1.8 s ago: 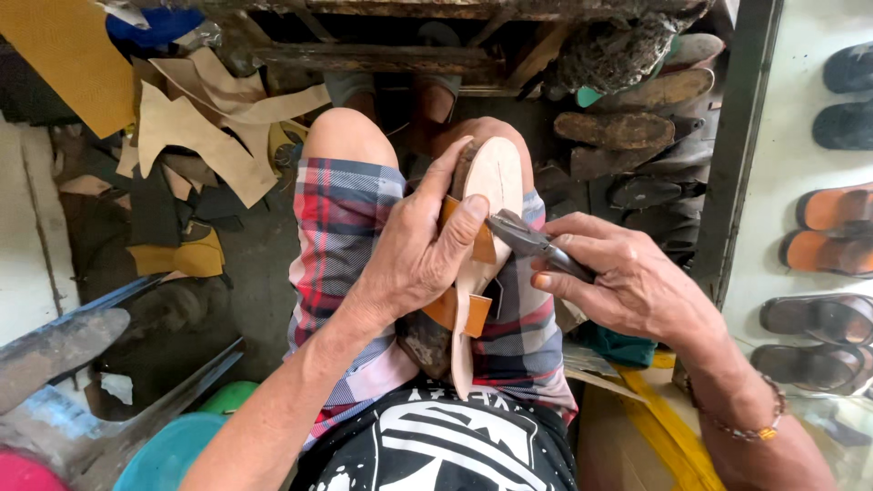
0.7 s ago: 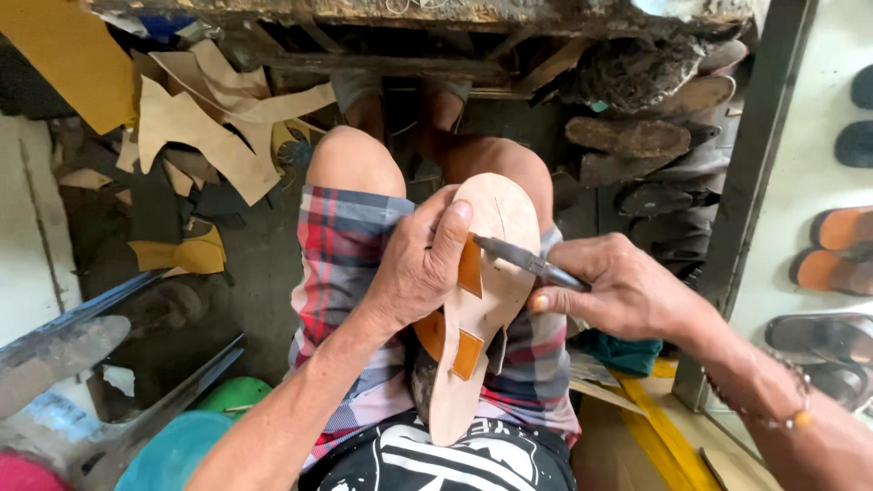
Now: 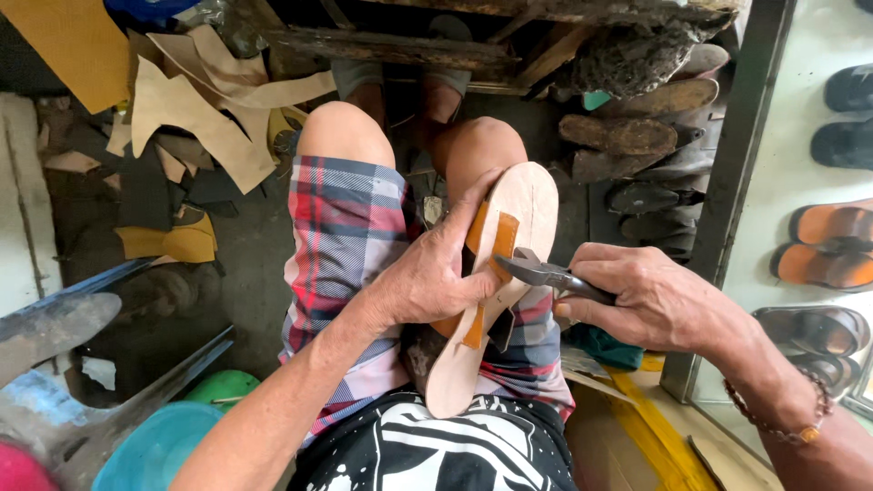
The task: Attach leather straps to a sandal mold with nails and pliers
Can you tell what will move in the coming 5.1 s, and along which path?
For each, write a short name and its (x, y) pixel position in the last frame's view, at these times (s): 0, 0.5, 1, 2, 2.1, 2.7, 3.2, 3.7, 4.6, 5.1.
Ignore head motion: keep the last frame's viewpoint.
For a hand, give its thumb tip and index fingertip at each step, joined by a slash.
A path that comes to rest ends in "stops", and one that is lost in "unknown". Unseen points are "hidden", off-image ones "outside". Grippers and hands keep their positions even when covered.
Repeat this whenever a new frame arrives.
orange-strapped leather sandal on a shoe last: (484, 289) (482, 268) (485, 291) (495, 300) (490, 303) (492, 299) (488, 283) (473, 158) (552, 180) (519, 202)
metal lasting pliers: (552, 277) (546, 267) (548, 300) (549, 309) (557, 316) (577, 260) (586, 278) (649, 249) (595, 214) (580, 237)
left hand: (507, 266)/(498, 167) (507, 245)/(491, 152) (522, 206)/(519, 166) (512, 243)/(513, 188) (504, 246)/(507, 188) (499, 267)/(511, 173) (497, 204)/(494, 178) (399, 67)/(380, 5) (485, 162)/(486, 119) (462, 278)/(436, 204)
right hand: (558, 306)/(577, 306) (546, 290)/(556, 283) (542, 332)/(570, 341) (542, 345)/(585, 362) (554, 354)/(599, 372) (538, 296)/(544, 315) (528, 325)/(565, 345) (551, 343)/(600, 332) (571, 273)/(557, 227) (495, 316)/(522, 282)

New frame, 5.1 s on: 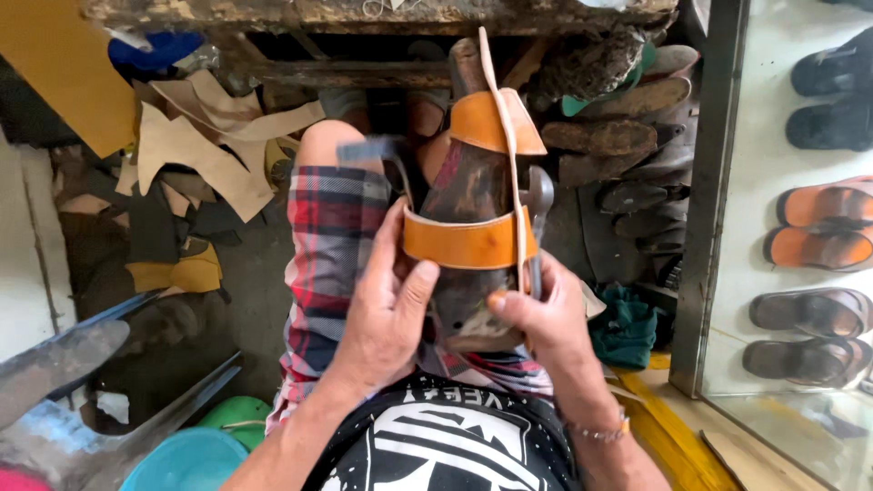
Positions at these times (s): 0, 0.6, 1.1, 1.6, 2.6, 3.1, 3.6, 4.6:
orange-strapped leather sandal on a shoe last: (477, 198) (425, 241) (396, 215) (413, 216) (399, 209) (402, 213) (403, 214) (413, 214)
metal lasting pliers: (537, 225) (470, 275) (490, 297) (469, 292) (444, 290) (446, 288) (442, 294) (460, 317)
left hand: (428, 271)/(403, 207) (391, 287)/(362, 215) (332, 256)/(331, 167) (405, 308)/(346, 196) (393, 226)/(358, 184) (391, 226)/(363, 187) (394, 225)/(364, 185) (425, 229)/(371, 181)
right hand: (465, 305)/(490, 273) (424, 350)/(424, 298) (455, 354)/(493, 354) (462, 335)/(451, 333) (436, 330)/(432, 330) (437, 328)/(431, 326) (433, 333)/(427, 320) (458, 354)/(487, 359)

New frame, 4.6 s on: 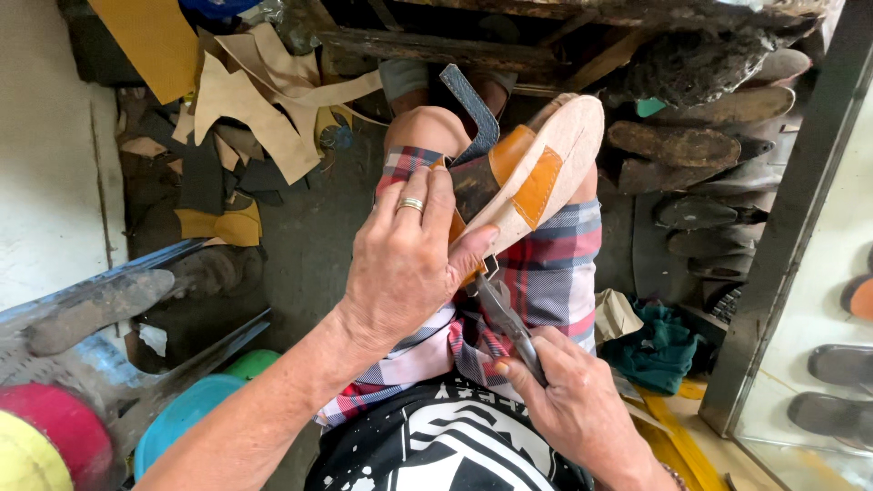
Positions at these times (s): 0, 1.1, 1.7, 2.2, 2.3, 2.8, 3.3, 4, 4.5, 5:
orange-strapped leather sandal on a shoe last: (484, 211) (489, 213) (496, 221) (482, 248) (478, 242) (477, 240) (479, 237) (488, 234) stops
metal lasting pliers: (507, 322) (558, 319) (700, 255) (697, 235) (686, 212) (697, 244) (530, 313) (544, 316) (543, 315) (563, 306)
left hand: (496, 230)/(444, 168) (519, 210)/(499, 136) (508, 259)/(495, 224) (480, 293)/(498, 266) (473, 265)/(486, 241) (480, 245)/(488, 212) (487, 244)/(493, 211) (496, 240)/(503, 208) (495, 243)/(505, 215) (484, 240)/(510, 209)
right hand: (501, 361)/(529, 371) (546, 364)/(528, 375) (610, 278)/(634, 313) (596, 277)/(643, 304) (588, 264)/(639, 291) (620, 279)/(603, 289) (520, 353)/(506, 360) (533, 360)/(512, 363) (535, 358)/(546, 382) (545, 355)/(520, 360)

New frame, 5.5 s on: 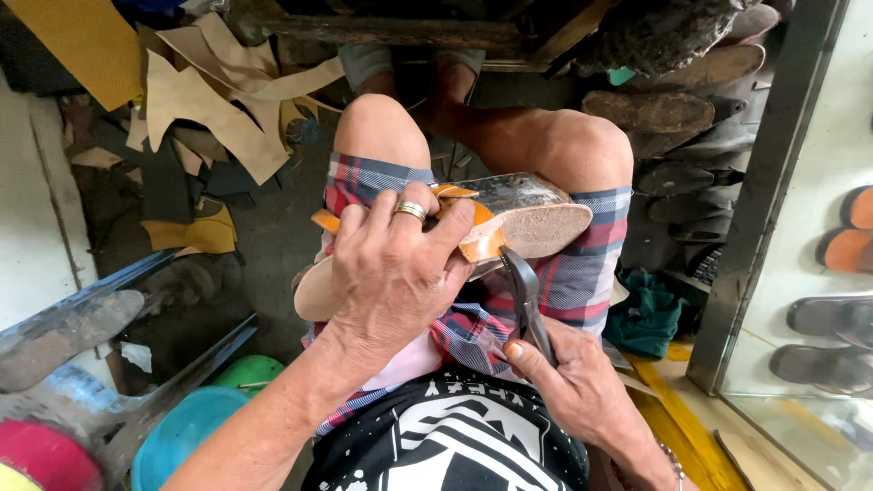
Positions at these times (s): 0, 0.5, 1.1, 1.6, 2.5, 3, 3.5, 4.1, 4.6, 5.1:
orange-strapped leather sandal on a shoe last: (447, 236) (446, 235) (436, 246) (414, 254) (394, 321) (387, 347) (458, 302) (459, 304) (451, 298) (475, 309)
metal lasting pliers: (527, 300) (540, 292) (622, 251) (594, 170) (490, 169) (521, 235) (601, 307) (544, 242) (525, 254) (557, 245)
left hand: (456, 238)/(460, 206) (458, 237)/(453, 210) (399, 293)/(374, 269) (363, 308)/(343, 254) (327, 379)/(323, 348) (306, 360)/(294, 321) (361, 312)/(381, 237) (451, 311)/(402, 231) (440, 318)/(464, 276) (429, 353)/(510, 281)
right hand: (511, 342)/(528, 370) (531, 322)/(565, 342) (582, 302)/(575, 310) (549, 224)/(544, 235) (477, 253)/(471, 201) (510, 322)/(505, 276) (552, 376)/(561, 337) (500, 308)/(511, 303) (488, 316)/(499, 291) (522, 288)/(527, 275)

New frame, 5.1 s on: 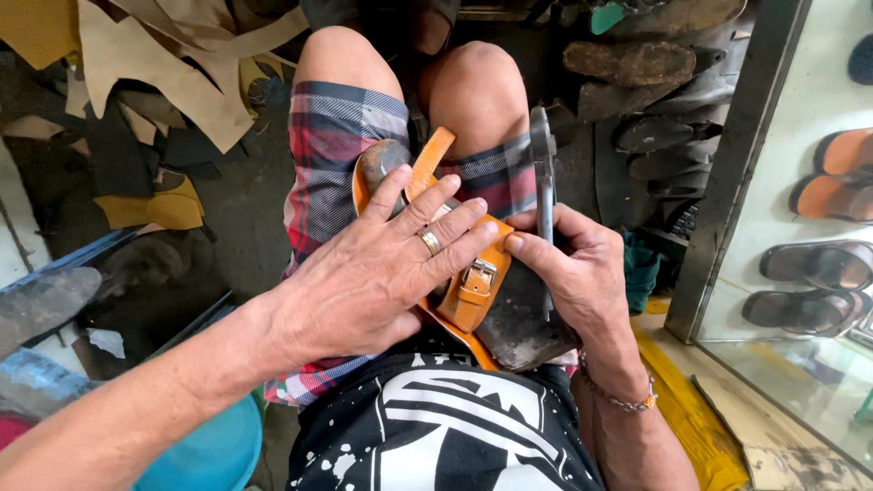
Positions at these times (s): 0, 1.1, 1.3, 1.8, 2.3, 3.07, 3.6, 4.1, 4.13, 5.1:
orange-strapped leather sandal on a shoe last: (461, 262) (458, 307) (427, 268) (412, 194) (423, 187) stops
metal lasting pliers: (544, 191) (691, 244) (712, 321) (482, 275) (475, 259) (498, 292) (518, 271) (513, 278) (512, 280) (522, 264)
left hand: (414, 311)/(497, 227) (416, 300)/(423, 267) (392, 276)/(387, 244) (382, 221)/(372, 172) (392, 213)/(379, 166) (412, 230)/(394, 145) (405, 231)/(385, 160) (409, 223)/(379, 169) (411, 222)/(379, 169) (414, 231)/(367, 173)
right hand: (509, 238)/(513, 225) (598, 315)/(646, 322) (604, 396)/(651, 393) (473, 324)/(467, 327) (464, 306)/(464, 305) (489, 344)/(504, 354) (497, 317)/(479, 318) (498, 317)/(525, 340) (496, 320)/(521, 342) (518, 292)/(561, 311)

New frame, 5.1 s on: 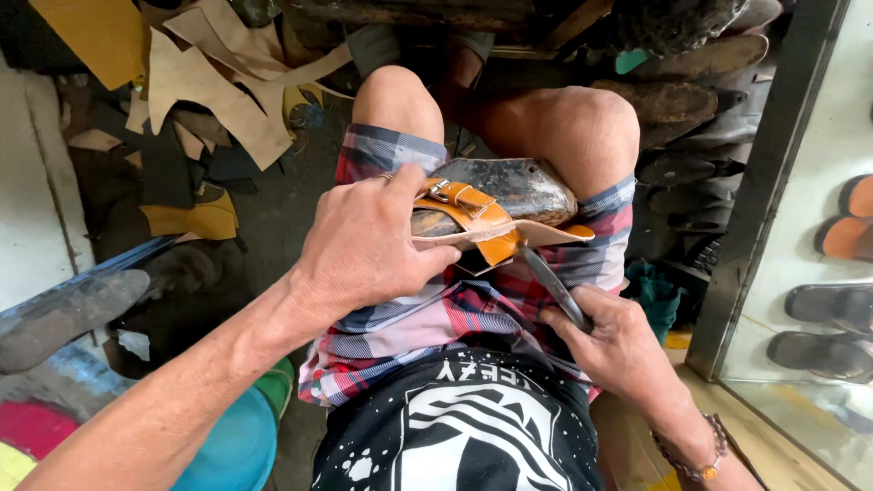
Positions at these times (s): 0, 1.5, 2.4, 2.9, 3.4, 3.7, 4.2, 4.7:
orange-strapped leather sandal on a shoe last: (461, 211) (460, 228) (429, 320) (440, 324) (448, 300) (474, 239) (540, 299) (549, 309)
metal lasting pliers: (552, 286) (555, 305) (521, 283) (524, 277) (558, 252) (576, 250) (619, 255) (637, 245)
left hand: (454, 249)/(413, 194) (470, 276)/(403, 245) (413, 363)/(414, 356) (389, 364)/(326, 322) (402, 325)/(357, 264) (435, 200)/(420, 145) (557, 211)/(554, 192) (557, 257)/(555, 198)
right hand: (547, 313)/(590, 334) (551, 338)/(594, 356) (536, 352)/(509, 301) (544, 367)/(537, 314) (588, 359)/(571, 293) (585, 360)/(581, 301) (595, 315)/(609, 298) (602, 330)/(620, 302)

